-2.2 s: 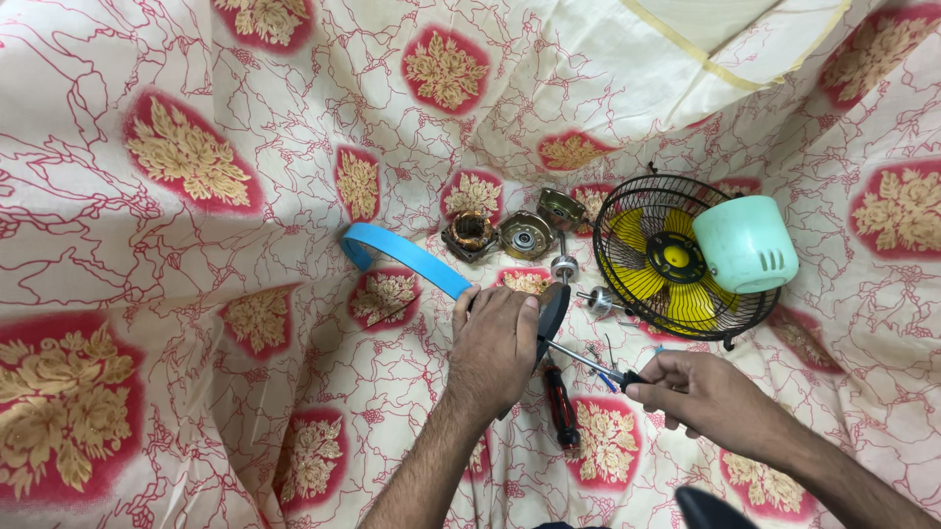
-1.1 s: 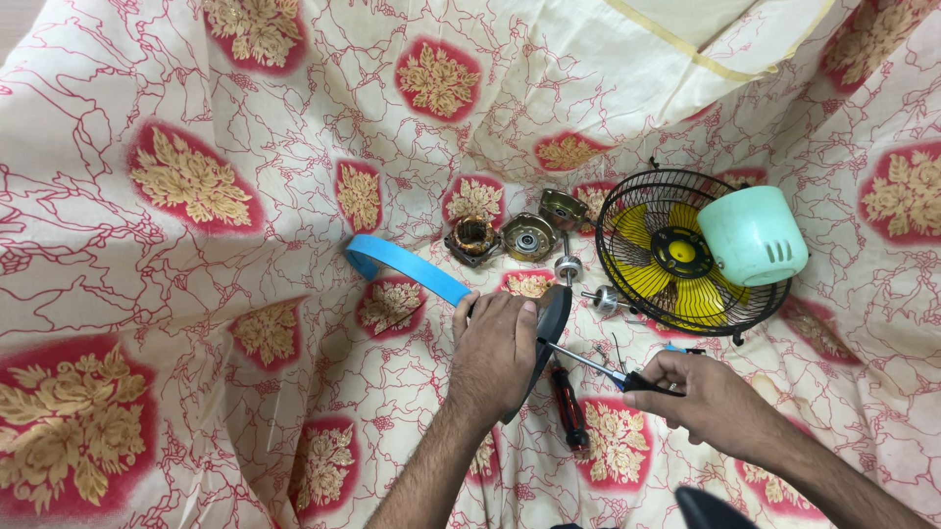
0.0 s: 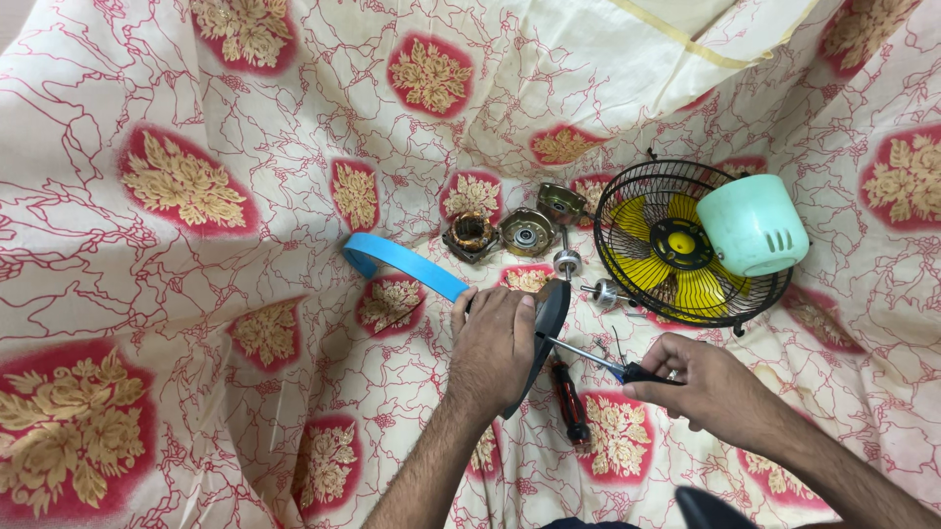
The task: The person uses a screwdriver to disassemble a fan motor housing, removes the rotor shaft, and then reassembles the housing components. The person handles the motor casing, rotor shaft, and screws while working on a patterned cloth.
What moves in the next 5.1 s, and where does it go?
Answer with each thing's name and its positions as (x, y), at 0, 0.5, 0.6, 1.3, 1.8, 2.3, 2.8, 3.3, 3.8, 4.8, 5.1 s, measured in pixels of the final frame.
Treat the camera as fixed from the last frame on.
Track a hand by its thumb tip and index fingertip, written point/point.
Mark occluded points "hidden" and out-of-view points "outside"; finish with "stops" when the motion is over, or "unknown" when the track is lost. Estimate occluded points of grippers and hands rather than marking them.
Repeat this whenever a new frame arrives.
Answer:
fan stand with round base and curved blue arm: (547, 325) (546, 326) (546, 326) (532, 350) stops
left hand: (524, 304)/(527, 300) (524, 305)/(527, 301) (524, 305)/(528, 303) (542, 292)/(519, 316) (542, 298)/(539, 292) (539, 302)/(535, 293) (536, 305)/(538, 287) (538, 301)/(538, 283) (550, 282)/(531, 306) (543, 289)/(541, 292) (544, 292)/(539, 295)
right hand: (625, 388)/(648, 384) (622, 396)/(646, 390) (624, 392)/(650, 387) (621, 404)/(649, 402) (624, 392)/(645, 414) (627, 383)/(651, 407) (629, 386)/(655, 420) (630, 382)/(647, 403) (638, 377)/(654, 378) (629, 392)/(643, 380) (634, 382)/(657, 409)

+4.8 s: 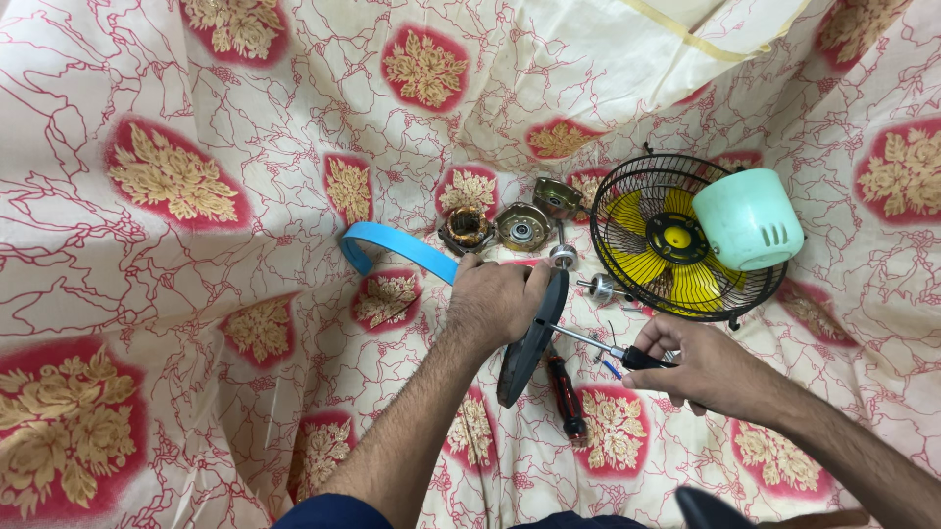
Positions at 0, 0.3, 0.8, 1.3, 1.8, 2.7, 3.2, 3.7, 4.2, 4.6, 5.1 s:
black-handled screwdriver: (635, 359) (627, 366) (626, 367) (627, 364) (629, 365) (630, 368) (627, 374) (628, 373) (625, 369) (628, 370) (626, 377)
left hand: (537, 277)/(535, 281) (538, 280)/(533, 283) (537, 283)/(535, 275) (539, 283)/(533, 283) (535, 286)/(532, 277) (531, 293)/(531, 278) (532, 293)/(530, 277) (531, 294)/(530, 277) (534, 291)/(534, 274) (529, 294)/(530, 278) (527, 295)/(526, 282)
right hand: (625, 379)/(638, 367) (629, 369)/(653, 396) (622, 364)/(644, 392) (622, 370)/(648, 396) (616, 373)/(644, 390) (621, 382)/(637, 372) (617, 357)/(647, 396) (620, 357)/(647, 397) (614, 370)/(634, 389) (613, 384)/(634, 383) (617, 349)/(629, 399)

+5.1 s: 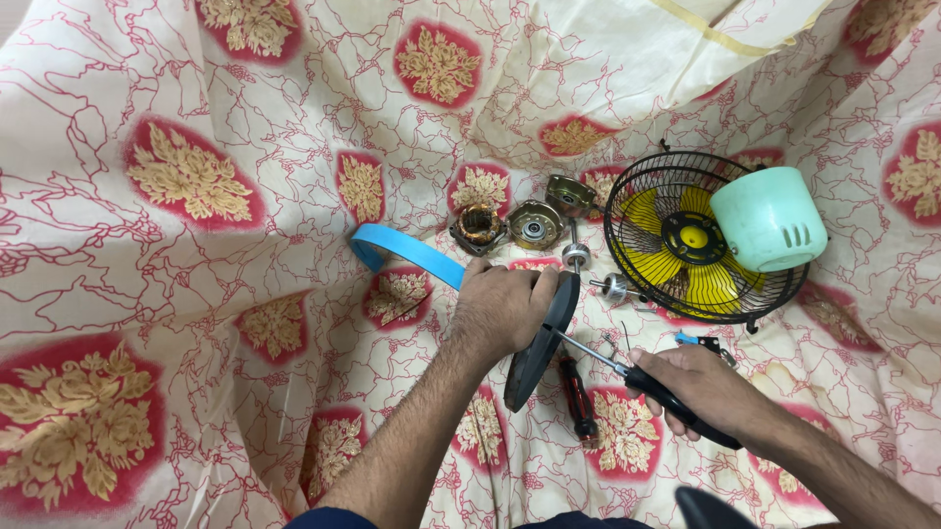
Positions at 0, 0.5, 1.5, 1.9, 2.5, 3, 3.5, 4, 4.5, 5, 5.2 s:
black-handled screwdriver: (640, 381) (638, 367) (642, 381) (643, 381) (627, 376) (622, 377) (617, 374) (613, 374) (624, 380) (645, 381) (655, 391)
right hand: (631, 353)/(642, 403) (629, 371)/(650, 384) (630, 367)/(642, 400) (637, 355)/(632, 399) (590, 402)/(622, 380) (587, 395)/(638, 407) (578, 387)/(635, 403) (592, 387)/(626, 396) (585, 402)/(631, 396) (614, 401)/(621, 394) (632, 411)/(641, 389)

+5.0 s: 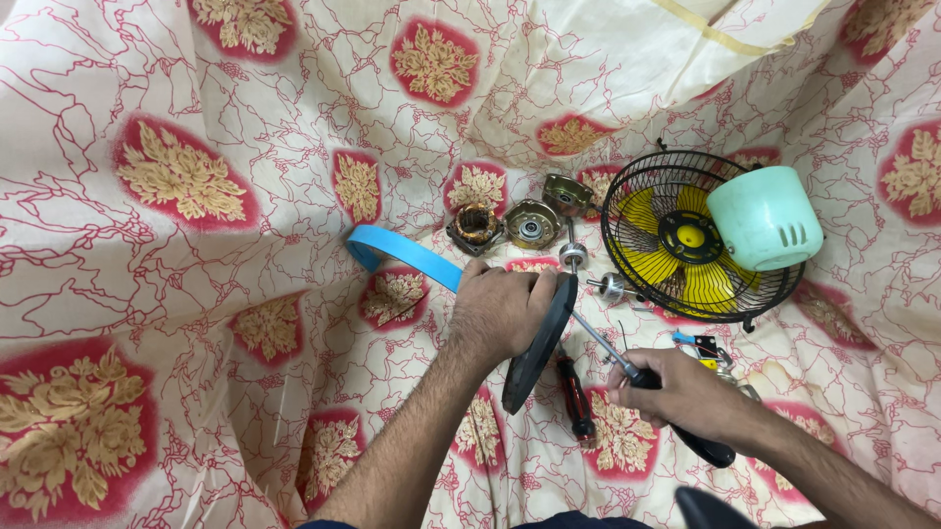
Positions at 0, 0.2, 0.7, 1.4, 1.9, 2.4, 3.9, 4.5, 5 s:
right hand: (611, 399)/(619, 392) (629, 409)/(639, 387) (623, 398)/(625, 364) (620, 400)/(619, 365) (620, 402)/(619, 364) (618, 402)/(620, 364) (640, 385)/(648, 366) (636, 361)/(639, 399) (636, 386)/(658, 385)

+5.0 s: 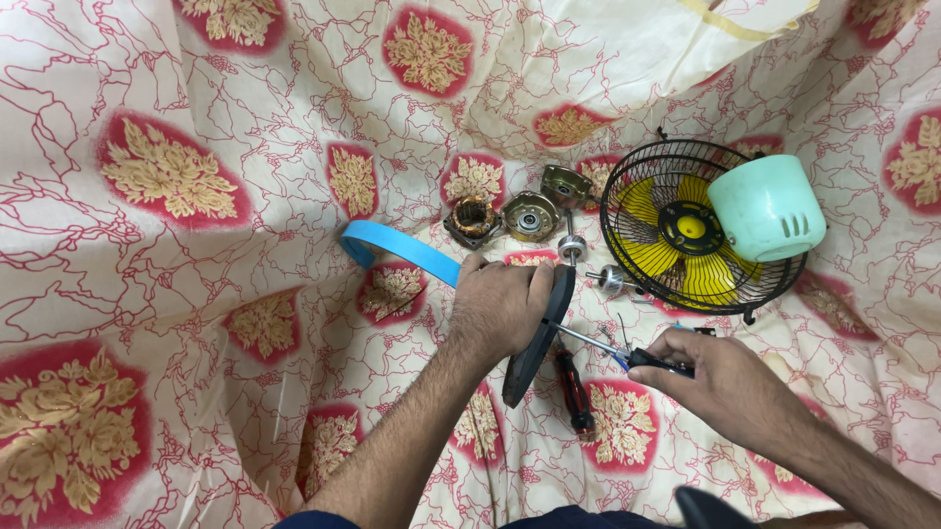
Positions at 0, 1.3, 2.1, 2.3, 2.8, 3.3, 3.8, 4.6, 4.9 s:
fan stand with round base and curved blue arm: (540, 334) (539, 336) (538, 337) (539, 339) (542, 346) (531, 382) (528, 404) (472, 308) (450, 298)
black-handled screwdriver: (641, 360) (645, 376) (637, 374) (637, 380) (615, 350) (549, 303) stops
left hand: (540, 291)/(540, 273) (539, 296)/(537, 281) (539, 298)/(536, 284) (540, 297)/(539, 278) (566, 282)/(549, 273) (543, 348)/(534, 342) (500, 411)/(505, 396) (482, 362)/(503, 328) (453, 366)/(449, 314)
right hand: (636, 379)/(659, 377) (636, 359)/(648, 385) (629, 363)/(649, 391) (630, 371)/(651, 399) (623, 346)/(625, 334) (587, 360)/(581, 329) (567, 363)/(546, 354) (538, 315)/(534, 332) (491, 318)/(483, 329)

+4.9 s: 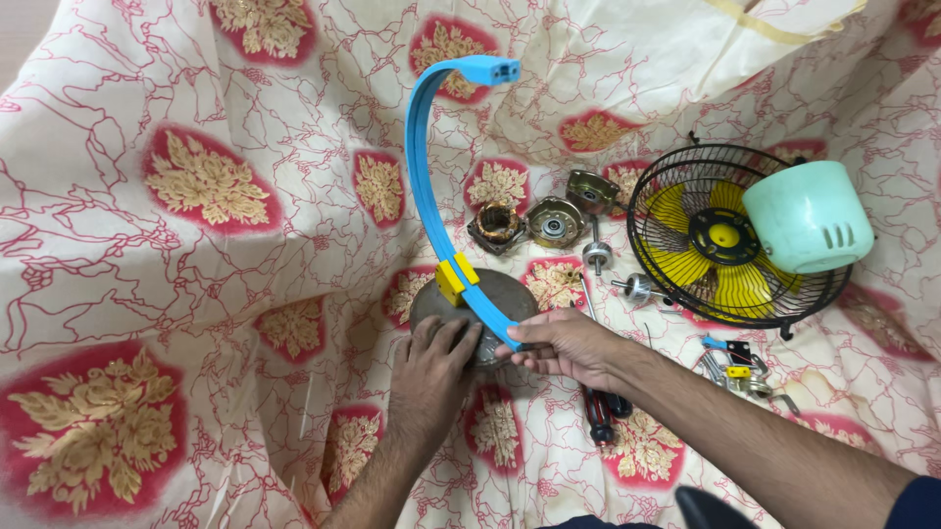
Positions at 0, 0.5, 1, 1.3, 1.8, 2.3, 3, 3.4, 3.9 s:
fan stand with round base and curved blue arm: (473, 309) (440, 287) stops
brass-coloured motor end cover with bearing: (554, 223) (554, 223) (554, 223) (551, 223) (542, 263) stops
small tan washer: hidden hidden hidden hidden hidden hidden (539, 317) (532, 345) (525, 378)
left hand: (476, 376)/(472, 324) (457, 399)/(438, 348) (467, 407)/(438, 361) (468, 409)/(440, 362) (468, 410)/(440, 361) (468, 412)/(441, 362) (530, 329)/(512, 304) (528, 353)/(527, 345) (528, 387)/(516, 384)
right hand: (514, 329)/(506, 339) (455, 310)/(452, 315) (504, 279)/(505, 269) (553, 274)/(557, 227) (577, 272)/(566, 265) (556, 306)/(576, 296) (542, 303)/(543, 316) (572, 281)/(580, 259) (593, 284)/(595, 274)

